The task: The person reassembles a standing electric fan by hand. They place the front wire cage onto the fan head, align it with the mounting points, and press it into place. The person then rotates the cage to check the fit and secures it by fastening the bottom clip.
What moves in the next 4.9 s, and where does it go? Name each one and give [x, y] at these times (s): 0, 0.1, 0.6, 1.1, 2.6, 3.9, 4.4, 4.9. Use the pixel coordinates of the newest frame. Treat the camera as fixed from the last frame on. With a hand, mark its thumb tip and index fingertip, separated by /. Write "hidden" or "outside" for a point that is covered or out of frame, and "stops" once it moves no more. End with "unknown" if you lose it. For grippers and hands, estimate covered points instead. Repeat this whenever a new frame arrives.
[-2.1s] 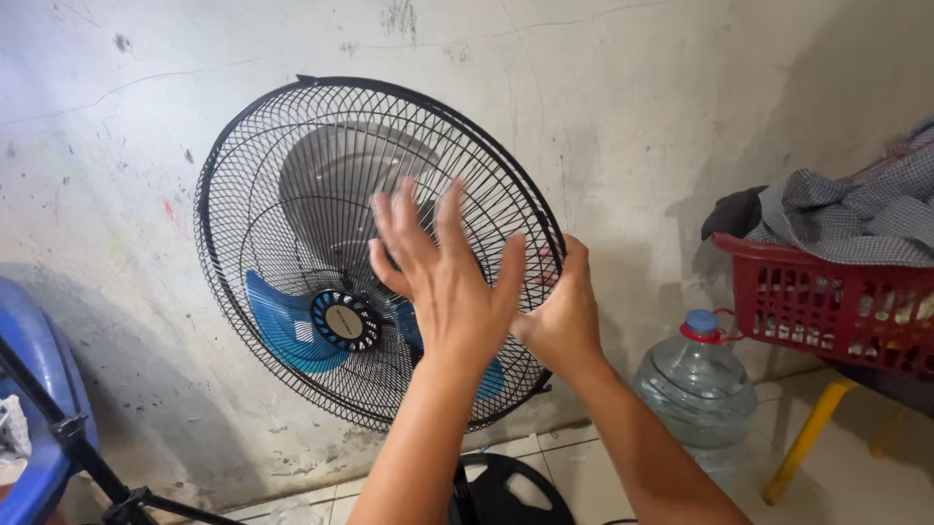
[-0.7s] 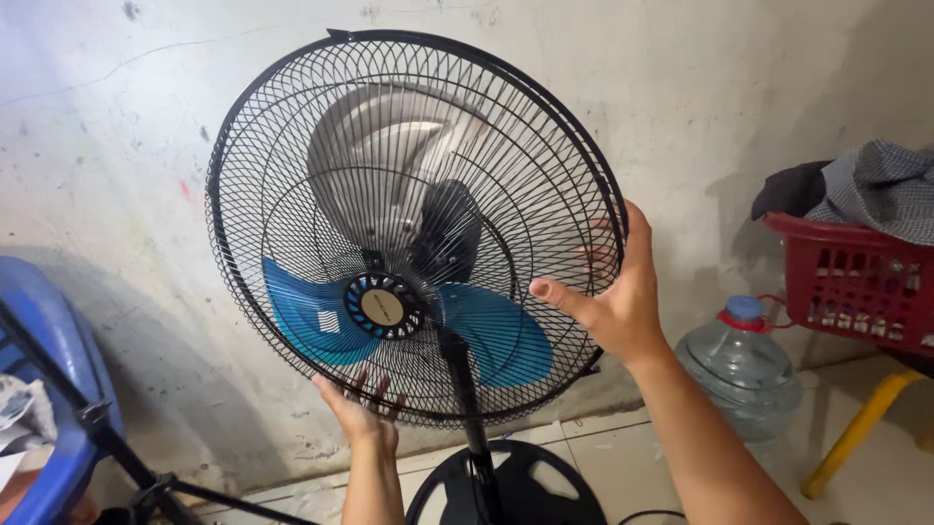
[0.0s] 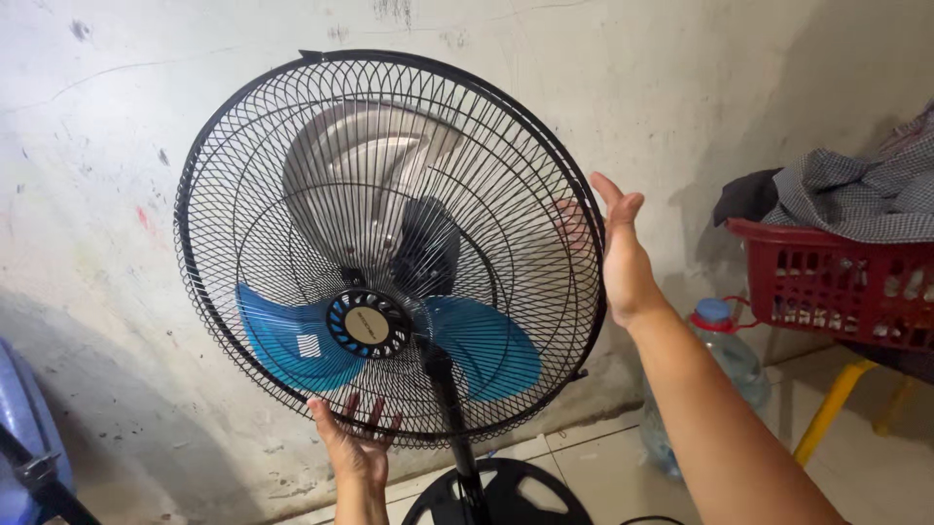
black wire fan cage: [388, 254] [388, 252] [391, 252] [385, 250] [377, 248] [379, 245] [374, 254] [375, 275]
left hand: [310, 403]/[325, 400] [311, 404]/[320, 403] [313, 402]/[336, 395] [317, 400]/[350, 396] [360, 406]/[376, 408] [356, 412]/[388, 406] [355, 419]/[392, 402] [370, 429]/[395, 431]
right hand: [643, 202]/[593, 181] [687, 173]/[617, 164] [710, 153]/[604, 136] [590, 214]/[566, 197] [502, 242]/[550, 200] [601, 333]/[573, 333] [580, 370]/[566, 374] [462, 285]/[570, 171]

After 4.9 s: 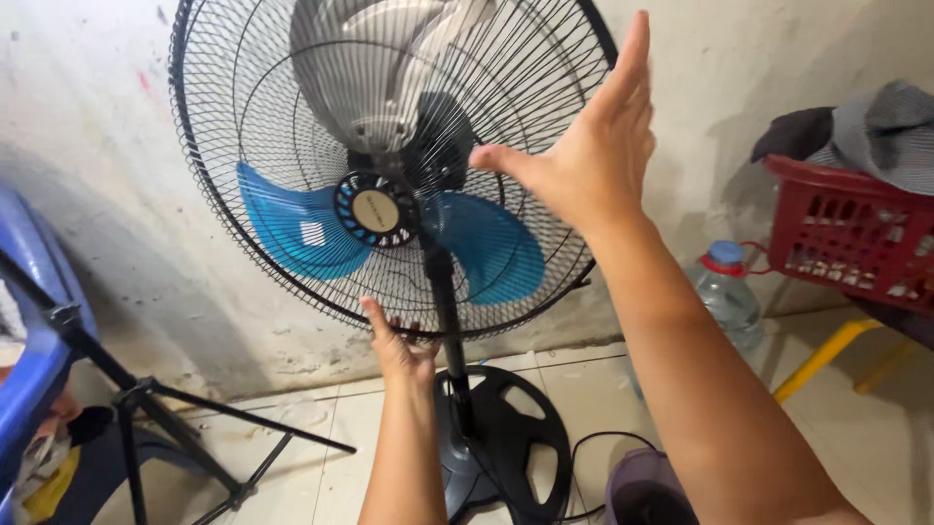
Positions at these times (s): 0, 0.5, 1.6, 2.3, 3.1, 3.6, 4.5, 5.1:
black wire fan cage: [391, 143] [414, 140] [335, 71] [289, 15] [289, 12] [289, 9] outside outside
left hand: [367, 307]/[390, 315] [313, 313]/[345, 307] [166, 212]/[198, 259] [199, 89]/[126, 105] [224, 135]/[156, 131] [233, 135]/[150, 128] [222, 96]/[142, 90] [228, 108]/[136, 73]
right hand: [489, 161]/[649, 31] [524, 157]/[647, 64] outside outside outside outside [181, 15]/[160, 16] [178, 5]/[137, 1]

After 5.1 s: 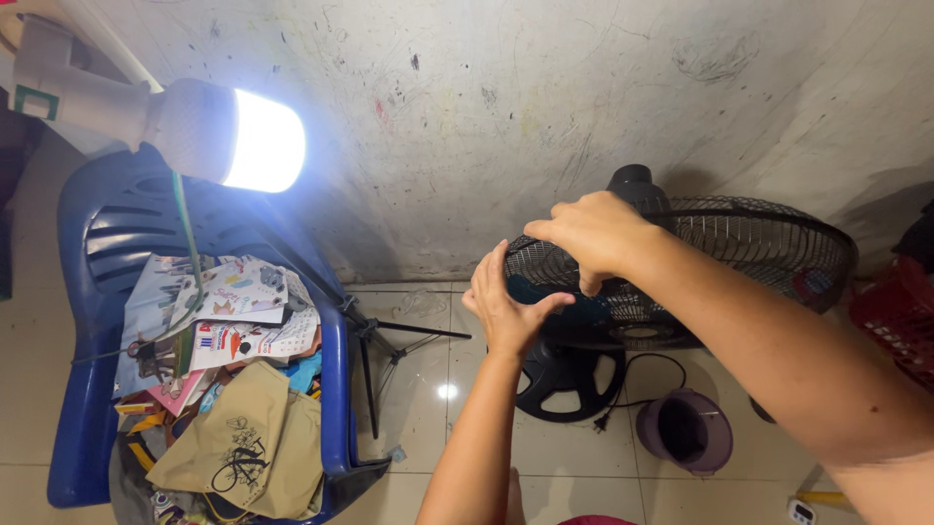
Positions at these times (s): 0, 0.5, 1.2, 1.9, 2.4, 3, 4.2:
black wire fan cage: [671, 280] [664, 283] [662, 291] [697, 295] [678, 299] [674, 288] [680, 295]
left hand: [575, 302]/[501, 245] [549, 319]/[479, 286] [527, 324]/[463, 293] [551, 337]/[477, 303] [562, 330]/[489, 299] [562, 328]/[486, 301] [555, 347]/[472, 297]
right hand: [597, 295]/[534, 231] [594, 296]/[534, 231] [734, 321]/[825, 225] [664, 257]/[689, 219] [670, 243]/[685, 220] [551, 321]/[510, 273] [630, 322]/[614, 238]

